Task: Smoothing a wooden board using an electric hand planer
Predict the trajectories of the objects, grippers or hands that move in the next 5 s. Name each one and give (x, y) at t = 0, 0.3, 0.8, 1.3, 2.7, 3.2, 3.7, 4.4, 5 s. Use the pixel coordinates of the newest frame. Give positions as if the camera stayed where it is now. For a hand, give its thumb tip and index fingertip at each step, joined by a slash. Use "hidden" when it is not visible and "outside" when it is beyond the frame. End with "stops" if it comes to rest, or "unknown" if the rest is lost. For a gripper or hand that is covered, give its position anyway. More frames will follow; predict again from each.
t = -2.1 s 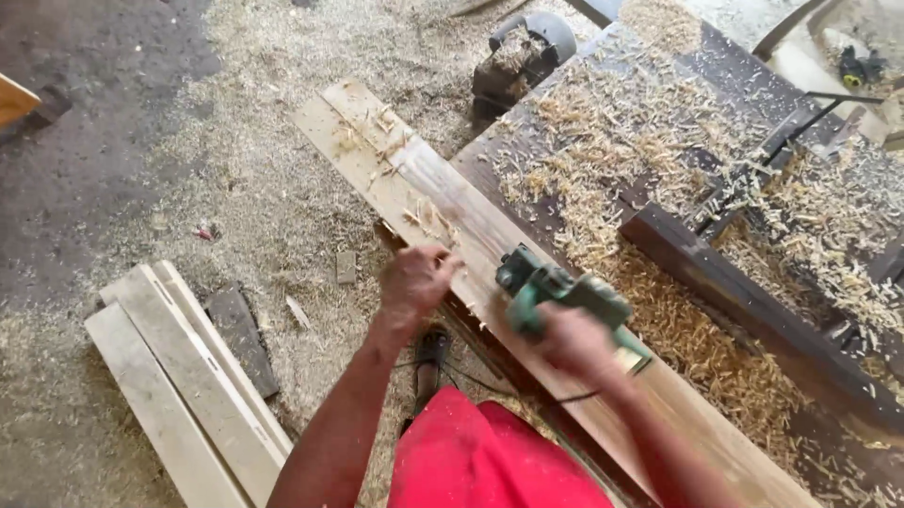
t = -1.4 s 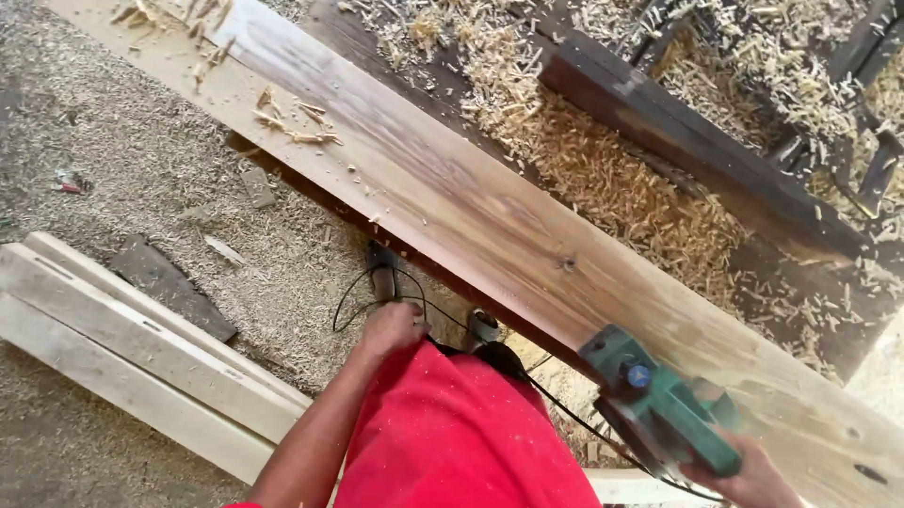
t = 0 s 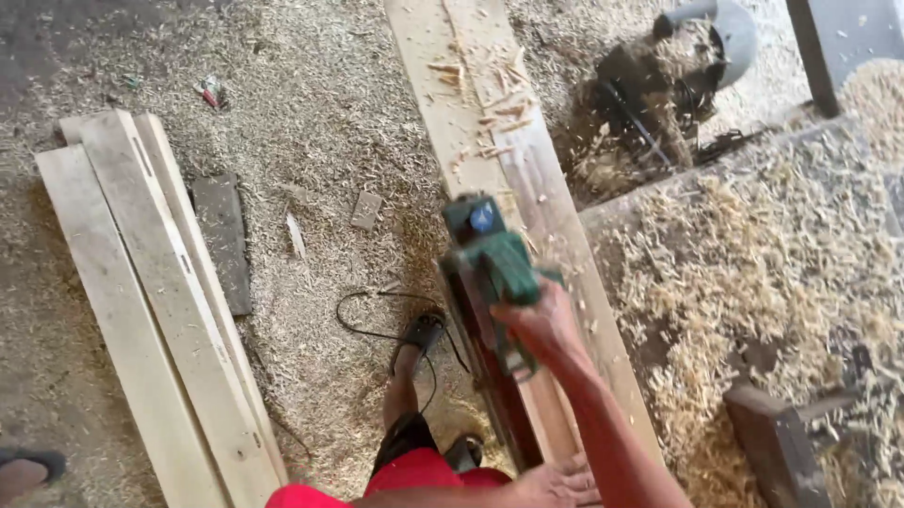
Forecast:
green electric hand planer: (493, 279) (426, 116) (592, 482) outside (466, 304) outside outside (533, 345) (505, 275)
left hand: (582, 463)/(597, 477) (569, 503)/(588, 461) (429, 262)/(433, 283) (382, 193)/(376, 194) (380, 225)/(377, 223) (399, 211)/(366, 221) (360, 189)/(347, 190) (384, 215)/(372, 216) (373, 235)/(359, 223)
right hand: (487, 316)/(501, 312) (421, 124)/(434, 124) outside outside (449, 335)/(456, 322) outside outside (522, 403)/(532, 386) (491, 280)/(507, 287)

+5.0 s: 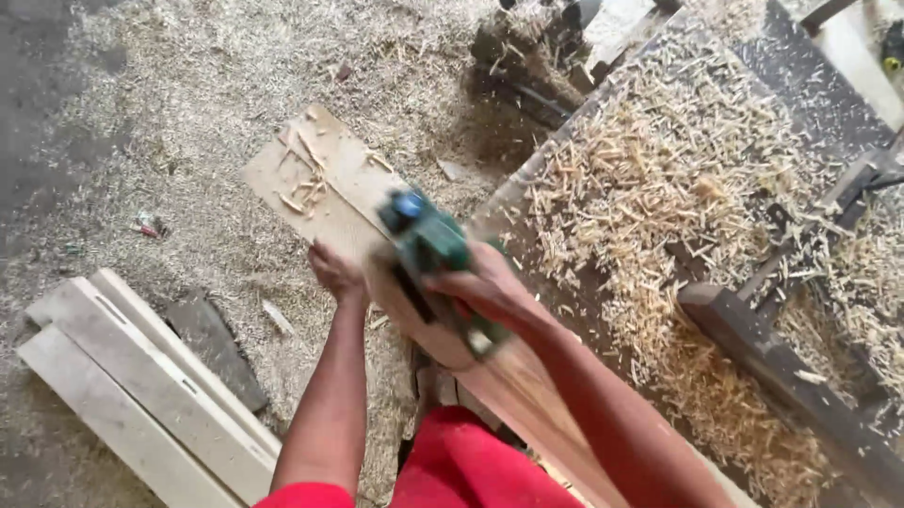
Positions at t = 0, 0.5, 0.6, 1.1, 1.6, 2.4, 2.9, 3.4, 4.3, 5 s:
green electric hand planer: (435, 265) (661, 483) (648, 470) (514, 324) (344, 209) (525, 293) (312, 138) (462, 269) (431, 232) (505, 252)
left hand: (331, 248)/(314, 239) (314, 209)/(325, 211) (305, 212)/(319, 212) (360, 272)/(363, 258) (371, 269)/(364, 259) (311, 164)/(296, 159) (320, 195)/(308, 182) (319, 179)/(305, 170) (330, 191)/(317, 186) (343, 195)/(337, 178)
right hand: (420, 276)/(443, 276) (708, 507)/(698, 507) (692, 502)/(686, 489) (535, 376)/(531, 349) (356, 223)/(371, 229) (553, 332)/(560, 327) (321, 141)/(339, 154) (487, 294)/(491, 295) (456, 261)/(469, 262) (522, 269)/(534, 268)

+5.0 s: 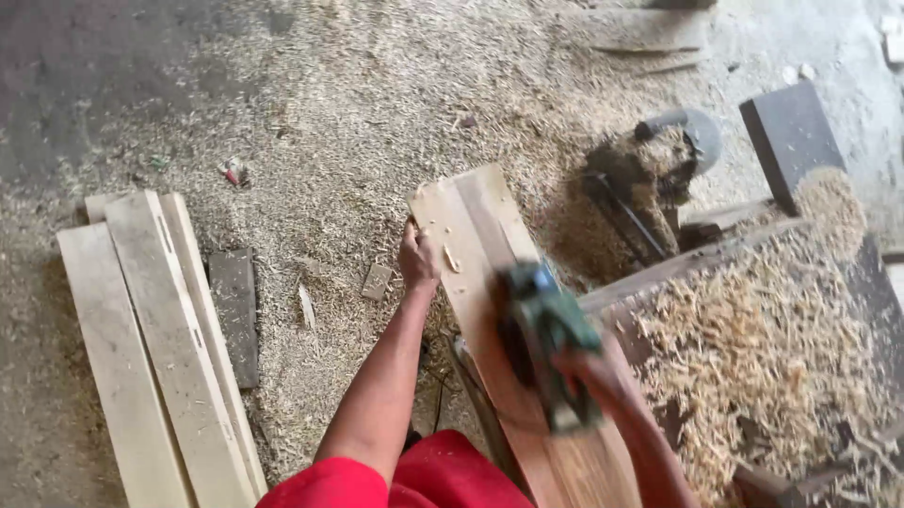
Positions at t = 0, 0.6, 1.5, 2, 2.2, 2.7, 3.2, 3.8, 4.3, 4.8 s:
green electric hand planer: (547, 340) outside (499, 166) (595, 428) outside outside outside (519, 374) (462, 242) (475, 230)
left hand: (419, 229)/(416, 214) (399, 218)/(391, 210) (423, 230)/(410, 216) (446, 245)/(440, 238) (448, 269)/(442, 267) (358, 400)/(356, 402) (429, 275)/(427, 280) (418, 257)/(451, 271) (410, 271)/(445, 276) (394, 274)/(441, 280)
right hand: (557, 363)/(570, 366) outside (493, 169)/(501, 174) (599, 439)/(600, 438) outside outside outside (529, 421)/(540, 414) (478, 268)/(488, 270) (485, 226)/(497, 245)

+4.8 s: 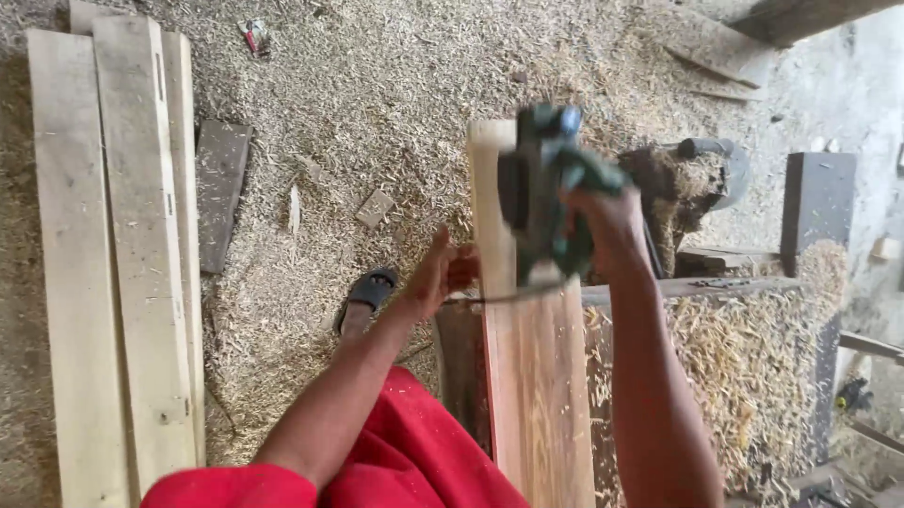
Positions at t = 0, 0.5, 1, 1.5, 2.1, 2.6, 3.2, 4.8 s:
green electric hand planer: (548, 195) outside (537, 422) (510, 181) (539, 280) outside (523, 313) outside
left hand: (437, 223)/(476, 247) (475, 250)/(499, 262) (471, 240)/(507, 272) (456, 207)/(486, 234) (456, 207)/(482, 225) (478, 203)/(484, 208) (441, 190)/(493, 220) outside/(586, 449)
right hand: (561, 193)/(568, 216) outside (549, 464)/(549, 463) (520, 198)/(524, 208) (557, 293)/(563, 310) outside (534, 347)/(539, 352) outside

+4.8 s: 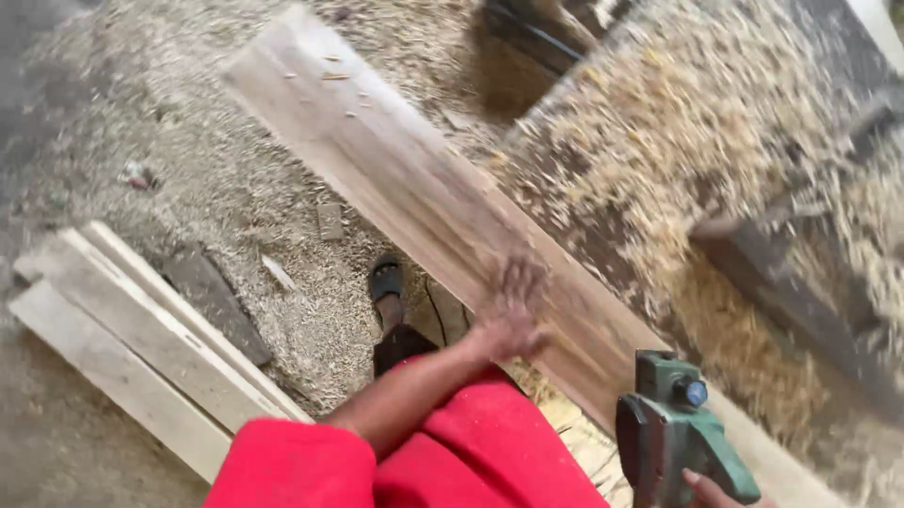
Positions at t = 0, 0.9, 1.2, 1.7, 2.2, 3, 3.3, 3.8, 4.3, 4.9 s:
green electric hand planer: (678, 437) (512, 304) (434, 206) (330, 79) outside (575, 415) (563, 336) (448, 186) outside outside
left hand: (551, 322)/(539, 266) (219, 103)/(167, 94) (217, 42)/(230, 55) (221, 11)/(268, 42) (198, 41)/(245, 59) (416, 223)/(426, 167) (374, 166)/(383, 114) (228, 49)/(218, 45) (261, 38)/(253, 38) outside
right hand: (668, 478)/(681, 501) (520, 351)/(530, 343) (429, 251)/(447, 240) (313, 109)/(328, 100) outside (575, 454)/(586, 447) (563, 376)/(568, 369) (448, 228)/(464, 213) outside outside

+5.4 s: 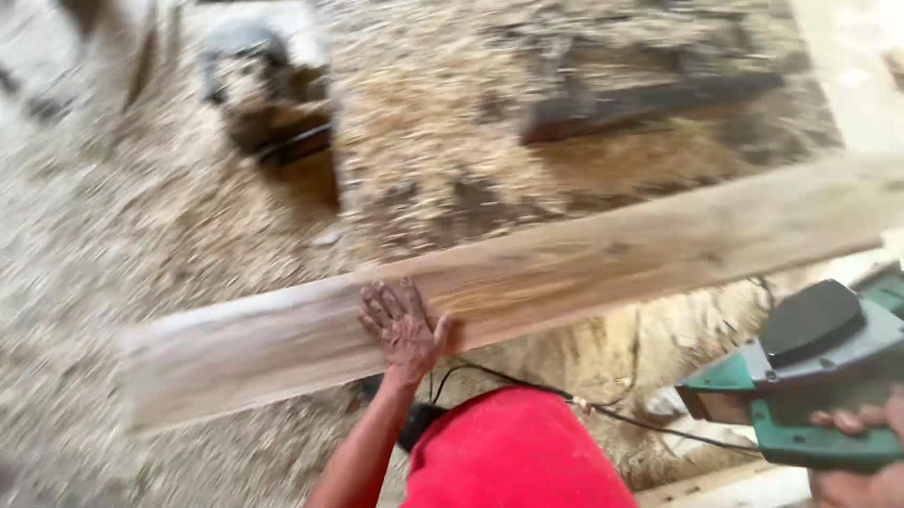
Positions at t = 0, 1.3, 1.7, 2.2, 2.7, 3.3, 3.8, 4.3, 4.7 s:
green electric hand planer: (805, 381) outside outside outside outside outside outside outside outside
left hand: (452, 311)/(401, 277) outside outside outside outside outside outside outside outside
right hand: outside/(897, 397) outside outside outside outside outside outside outside outside

